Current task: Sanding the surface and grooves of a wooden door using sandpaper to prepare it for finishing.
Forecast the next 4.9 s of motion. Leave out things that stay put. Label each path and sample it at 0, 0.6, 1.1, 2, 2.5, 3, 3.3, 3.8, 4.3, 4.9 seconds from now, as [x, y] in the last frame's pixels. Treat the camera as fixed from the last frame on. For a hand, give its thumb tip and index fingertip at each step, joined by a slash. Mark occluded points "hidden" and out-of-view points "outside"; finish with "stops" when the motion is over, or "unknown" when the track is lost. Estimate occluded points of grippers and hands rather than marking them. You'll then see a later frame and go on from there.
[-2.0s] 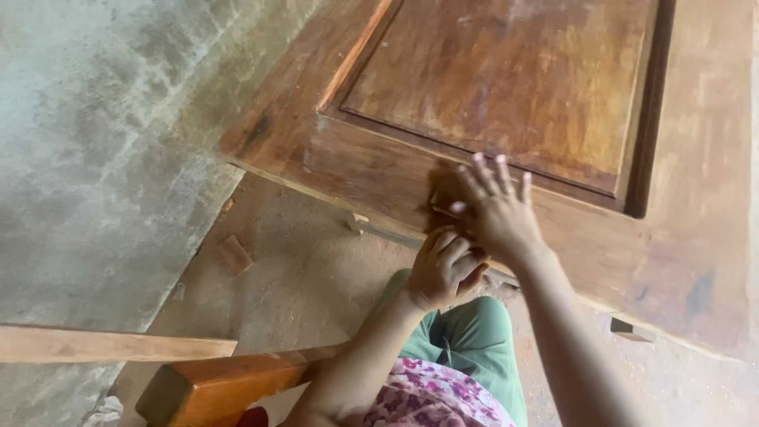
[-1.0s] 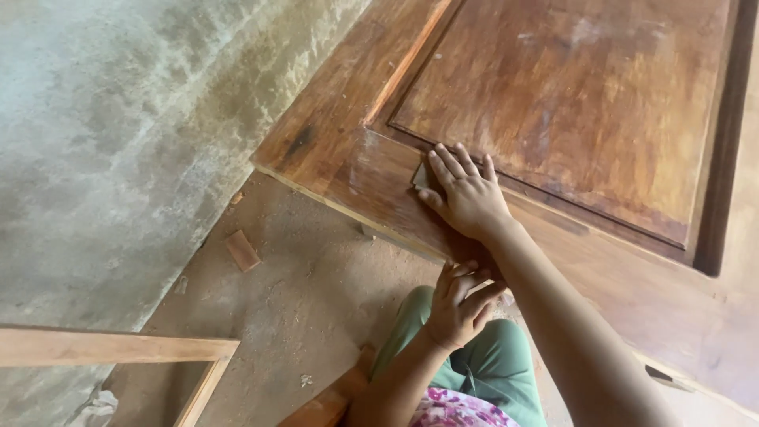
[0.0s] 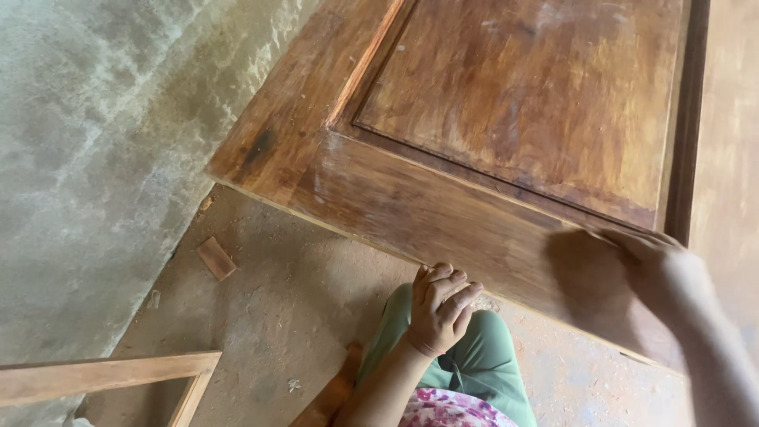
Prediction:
folded piece of brown sandpaper: [602, 235] [520, 203] [504, 198] [429, 160] [599, 221] [531, 204] [546, 238] [485, 219] [560, 225] [568, 224]
left hand: [470, 300]/[478, 285] [473, 300]/[480, 285] [475, 298]/[481, 284] [475, 296]/[479, 280] [472, 294]/[476, 275] [484, 286]/[483, 276] [495, 277]/[490, 265] [488, 270]/[481, 266] [482, 263]/[478, 257] [484, 266]/[480, 259]
right hand: [615, 248]/[602, 231] [506, 226]/[516, 209] [518, 210]/[518, 193] [438, 162]/[437, 160] [617, 232]/[610, 227] [551, 227]/[532, 199] [548, 251]/[548, 217] [497, 236]/[486, 195] [584, 234]/[562, 216] [584, 229]/[577, 216]

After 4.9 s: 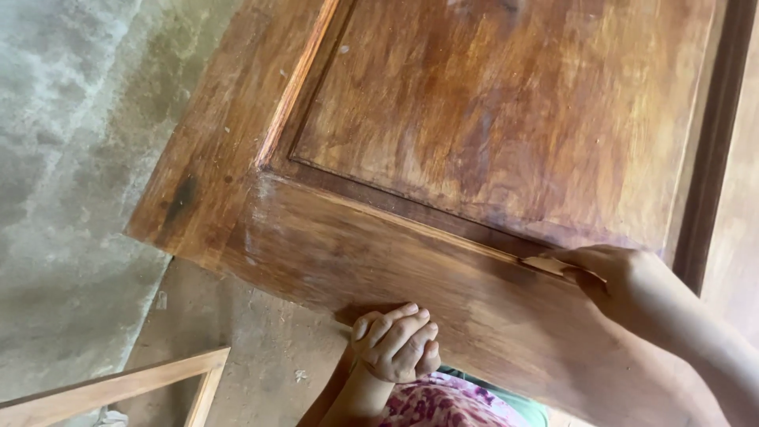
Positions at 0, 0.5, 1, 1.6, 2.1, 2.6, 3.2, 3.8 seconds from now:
folded piece of brown sandpaper: [548, 264] [450, 221] [539, 256] [569, 261] [622, 265] [619, 272] [499, 236] [503, 238]
right hand: [567, 273]/[560, 254] [464, 225]/[435, 195] [539, 252]/[521, 233] [575, 264]/[564, 249] [645, 279]/[628, 255] [633, 283]/[623, 262] [521, 248]/[501, 227] [515, 251]/[516, 233]

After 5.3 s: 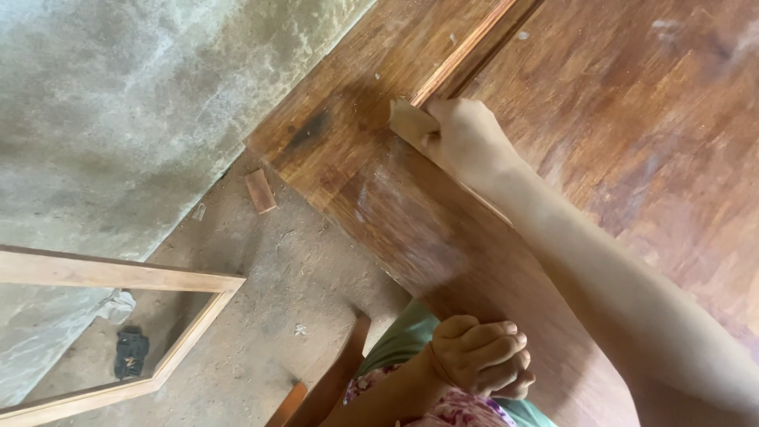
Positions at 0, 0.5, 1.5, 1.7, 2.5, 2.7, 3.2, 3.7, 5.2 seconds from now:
folded piece of brown sandpaper: [410, 123] [505, 192] [583, 294] [576, 293] [401, 142] [418, 157] [411, 133] [427, 139] [403, 134]
left hand: [530, 372]/[513, 358] [518, 375]/[512, 349] [533, 390]/[521, 382] [536, 395]/[525, 382] [534, 384]/[523, 373] [535, 386]/[527, 372] [545, 392]/[531, 378] [540, 387]/[527, 373] [543, 393]/[527, 379]
right hand: [428, 134]/[434, 123] [516, 209]/[510, 186] [589, 319]/[583, 288] [592, 313]/[577, 284] [432, 157]/[412, 135] [457, 162]/[424, 143] [421, 146]/[417, 126] [443, 144]/[437, 132] [419, 142]/[407, 130]

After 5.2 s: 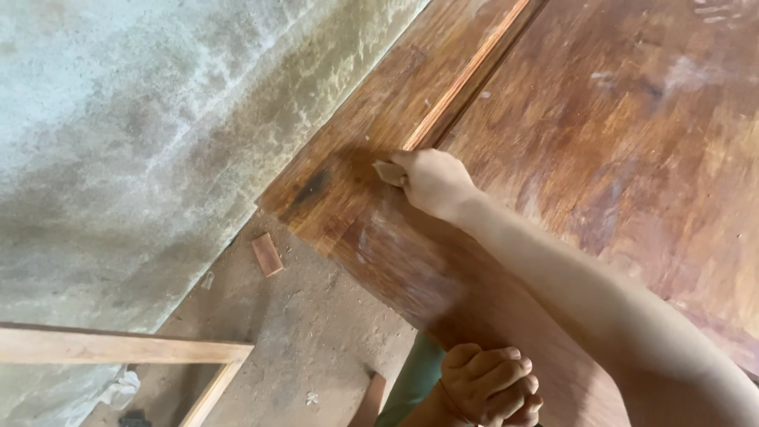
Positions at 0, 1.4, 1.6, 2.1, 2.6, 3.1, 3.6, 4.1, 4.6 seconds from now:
folded piece of brown sandpaper: [390, 173] [527, 262] [641, 334] outside [726, 370] [579, 278] [561, 285] [391, 181] [555, 278]
left hand: [539, 394]/[524, 384] [524, 401]/[528, 371] [531, 397]/[526, 377] [538, 389]/[534, 374] [534, 389]/[533, 372] [531, 391]/[534, 369] [534, 391]/[528, 371] [533, 391]/[524, 376] [538, 388]/[528, 380]
right hand: [405, 179]/[394, 170] [543, 270]/[518, 248] [651, 347]/[622, 317] outside [715, 363]/[698, 338] [612, 307]/[605, 270] [593, 323]/[580, 277] [428, 206]/[409, 179] [495, 260]/[476, 231]

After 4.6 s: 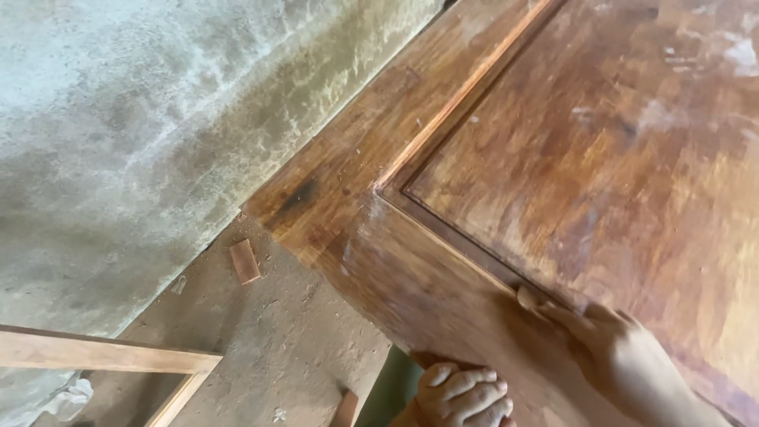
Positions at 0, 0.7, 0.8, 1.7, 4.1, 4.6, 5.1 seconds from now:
folded piece of brown sandpaper: [530, 300] [409, 214] [468, 249] [442, 187] [444, 205] [472, 214] [568, 285]
left hand: [510, 408]/[501, 400] [516, 412]/[504, 398] [513, 411]/[502, 397] [506, 391]/[497, 404] [503, 401]/[501, 404] [517, 409]/[506, 395] [507, 413]/[498, 395]
right hand: [474, 280]/[457, 251] [449, 246]/[430, 227] [509, 276]/[481, 248] [449, 191]/[441, 141] [467, 236]/[436, 225] [479, 244]/[504, 210] [569, 313]/[593, 281]

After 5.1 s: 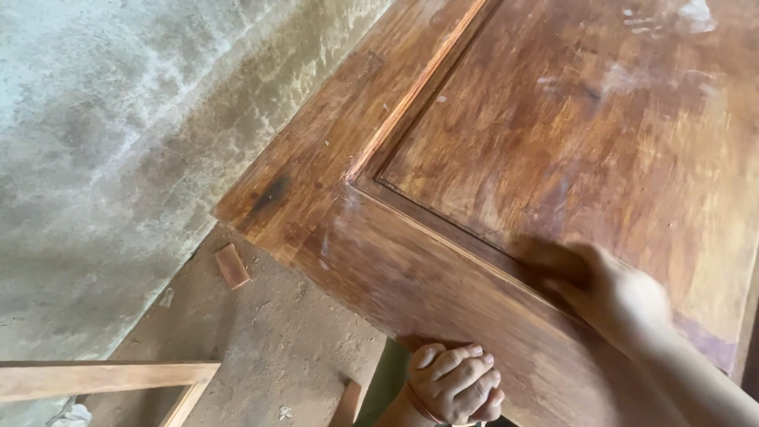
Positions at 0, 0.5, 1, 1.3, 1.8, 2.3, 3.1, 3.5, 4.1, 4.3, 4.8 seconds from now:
folded piece of brown sandpaper: [548, 257] [472, 215] [463, 214] [441, 198] [553, 257] [568, 263] [588, 270] outside [701, 397] [664, 365] [566, 310]
left hand: [496, 390]/[487, 374] [495, 391]/[488, 370] [498, 389]/[488, 372] [499, 385]/[493, 367] [498, 383]/[490, 368] [501, 380]/[497, 364] [500, 378]/[496, 360] [478, 353]/[474, 361] outside/[712, 361] [688, 405]/[695, 357] [591, 335]/[599, 312]
right hand: [552, 284]/[572, 250] [483, 245]/[492, 211] [471, 243]/[491, 212] [457, 227]/[465, 191] [557, 283]/[575, 248] [581, 300]/[589, 261] [591, 299]/[599, 256] outside outside/[719, 421] outside outside

